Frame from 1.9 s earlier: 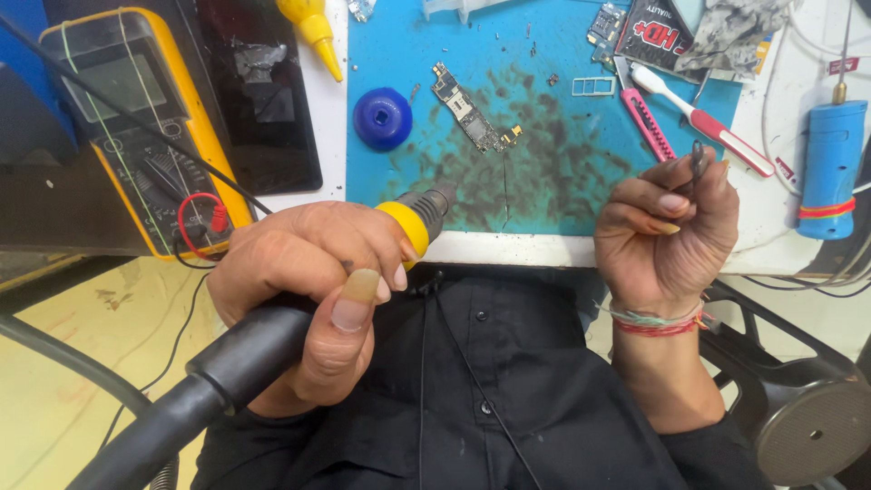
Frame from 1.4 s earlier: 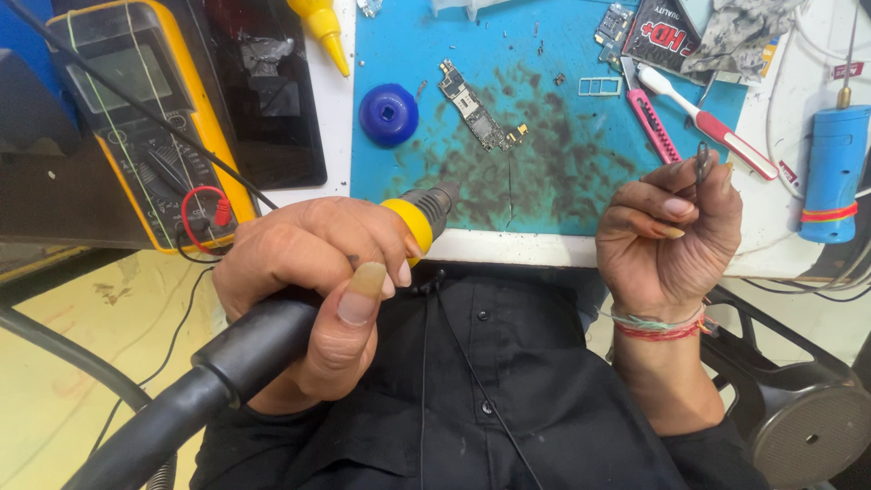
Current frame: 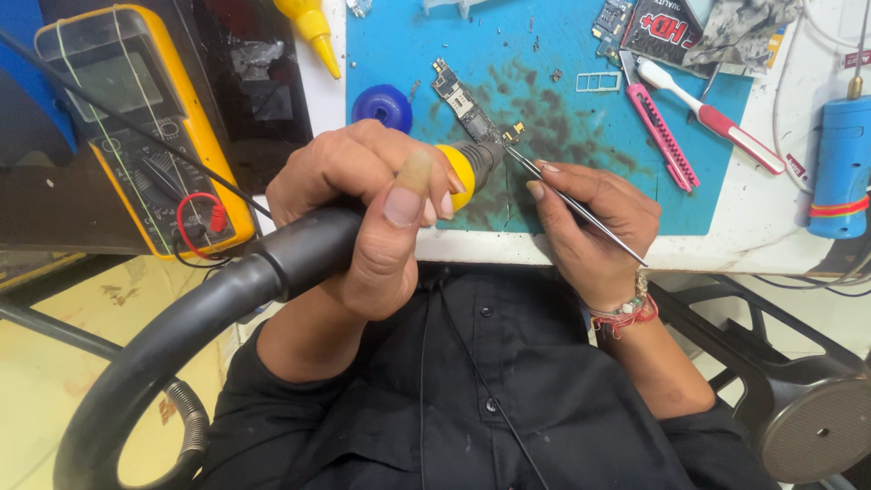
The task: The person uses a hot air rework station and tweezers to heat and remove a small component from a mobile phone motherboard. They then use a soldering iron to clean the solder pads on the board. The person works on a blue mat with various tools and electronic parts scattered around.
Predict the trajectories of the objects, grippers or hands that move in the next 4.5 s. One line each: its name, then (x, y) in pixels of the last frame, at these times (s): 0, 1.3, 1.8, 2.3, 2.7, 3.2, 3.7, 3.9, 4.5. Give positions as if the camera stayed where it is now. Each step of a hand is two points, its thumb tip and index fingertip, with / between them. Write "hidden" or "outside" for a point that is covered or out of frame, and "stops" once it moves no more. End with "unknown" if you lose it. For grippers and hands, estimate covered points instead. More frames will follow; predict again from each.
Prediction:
black and yellow hot air gun: (449, 178) (461, 186) stops
left hand: (409, 187)/(399, 206) (410, 200)/(401, 216) (413, 198)/(403, 215) (410, 200)/(401, 220) (412, 206)/(399, 224) stops

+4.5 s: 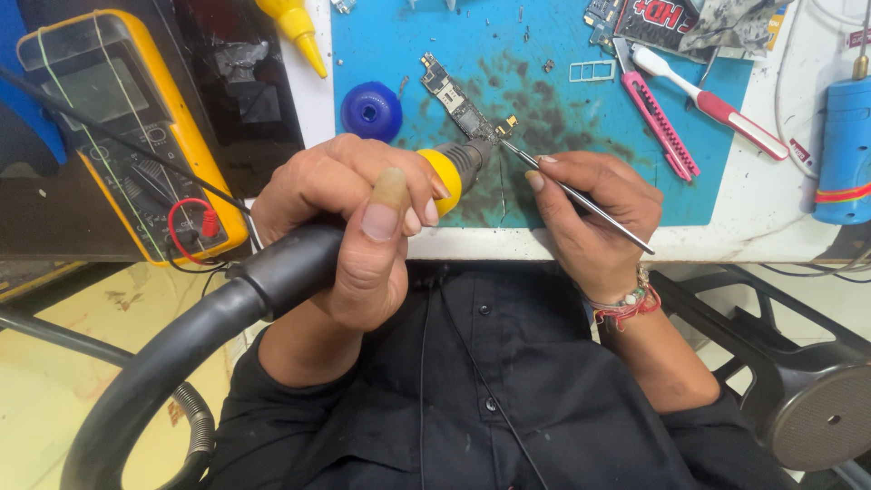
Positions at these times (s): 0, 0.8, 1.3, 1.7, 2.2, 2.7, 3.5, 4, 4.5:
black and yellow hot air gun: (437, 182) (436, 182) (437, 181) (436, 182) (438, 182) (424, 194) outside outside hidden
left hand: (387, 203)/(377, 221) (387, 204)/(376, 223) (389, 203)/(378, 223) (389, 203)/(378, 224) (390, 204)/(378, 225) (366, 232)/(357, 249) outside (62, 295)/(189, 281) (316, 329)/(356, 311)
right hand: (537, 174)/(545, 159) (534, 175)/(545, 160) (535, 175)/(545, 158) (535, 177)/(546, 161) (536, 174)/(544, 161) (537, 170)/(547, 157) (533, 174)/(544, 157) (542, 170)/(553, 155) (548, 173)/(564, 154)

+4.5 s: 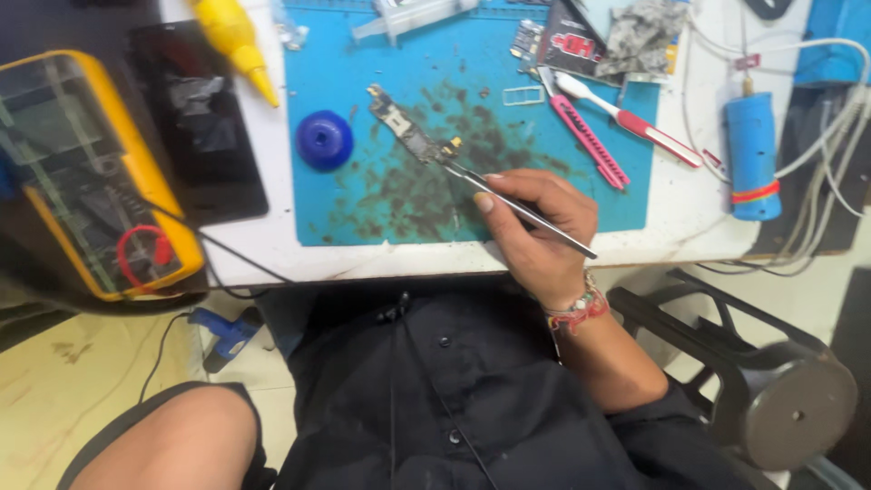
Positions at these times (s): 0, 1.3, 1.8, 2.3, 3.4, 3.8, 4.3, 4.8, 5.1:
metal tweezers: (520, 210) (522, 209) (518, 205) (520, 202) (512, 208) (513, 209) (528, 198) (538, 201) (529, 199)
narrow phone motherboard: (407, 131) (407, 131) (407, 131) (407, 131) (407, 131) (407, 131) (396, 132) (414, 145) (411, 168)
left hand: (259, 351)/(303, 335) (424, 201)/(411, 188) (423, 201)/(416, 178) (428, 198)/(420, 178) (433, 203)/(422, 180) (432, 203)/(421, 180) (422, 205)/(418, 163) (418, 176)/(396, 137) (424, 190)/(394, 164)
right hand: (483, 197)/(494, 179) (484, 194)/(495, 175) (490, 193)/(498, 177) (490, 188)/(497, 170) (478, 194)/(486, 178) (480, 194)/(487, 179) (501, 183)/(511, 167) (512, 185)/(522, 169) (498, 189)/(508, 166)

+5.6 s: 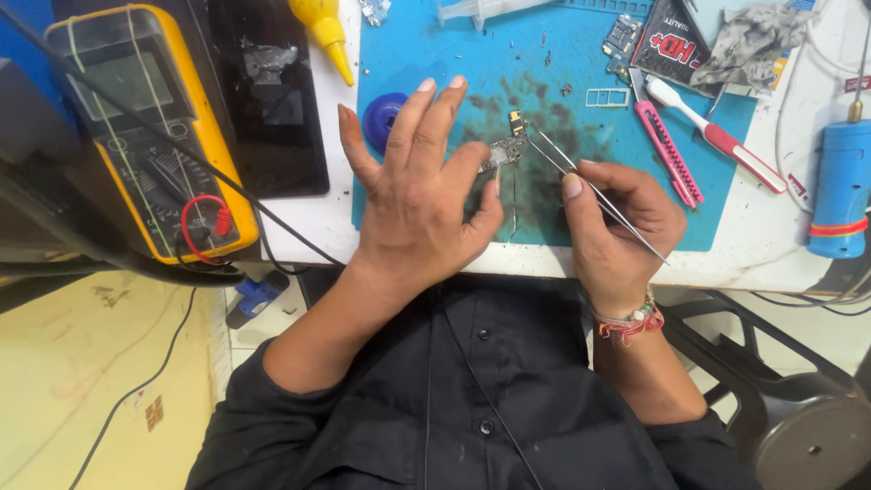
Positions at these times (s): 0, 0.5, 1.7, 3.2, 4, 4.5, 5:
metal tweezers: (599, 197) (593, 186) hidden (631, 192) (618, 200) (600, 202) (597, 201)
narrow phone motherboard: (491, 155) (484, 144) hidden (506, 168) stops
left hand: (492, 185)/(477, 162) (481, 174)/(467, 151) (485, 202)/(475, 170) (511, 194)/(497, 165) stops
right hand: (575, 180)/(587, 166) (572, 166)/(582, 161) (496, 26)/outside (600, 180)/(609, 147) (581, 179)/(595, 153) (566, 186)/(578, 166) (560, 183)/(573, 167)

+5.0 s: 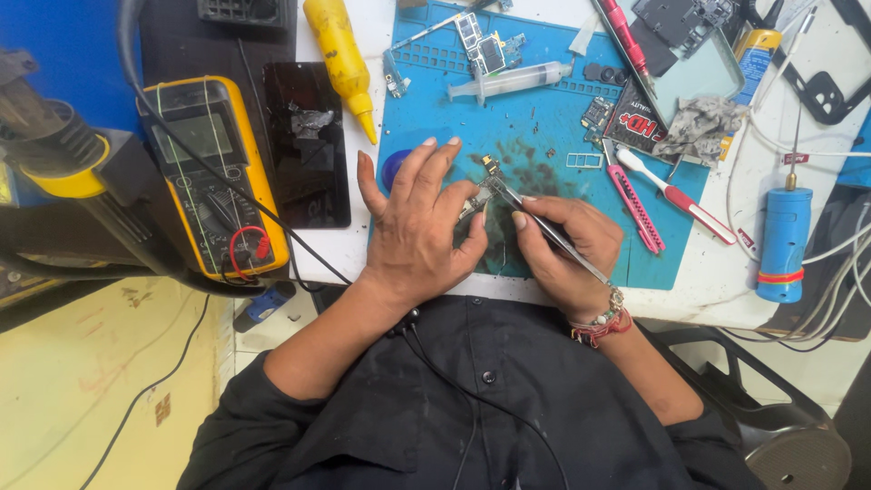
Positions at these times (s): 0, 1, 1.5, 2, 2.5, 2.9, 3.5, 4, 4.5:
metal tweezers: (550, 230) (574, 211) (588, 214) (583, 215) (562, 223) (544, 234) (534, 232) stops
narrow phone motherboard: (475, 200) (492, 193) (479, 190) (477, 163) stops
left hand: (480, 218)/(469, 193) (479, 234)/(490, 194) (481, 221)/(470, 175) (477, 227)/(464, 156) (468, 233)/(445, 185) (470, 230)/(449, 187) stops
right hand: (521, 213)/(530, 200) (556, 202)/(564, 188) (570, 204)/(579, 187) (565, 206)/(573, 189) (537, 212)/(543, 196) (516, 220)/(523, 207) (504, 219)/(513, 209) stops

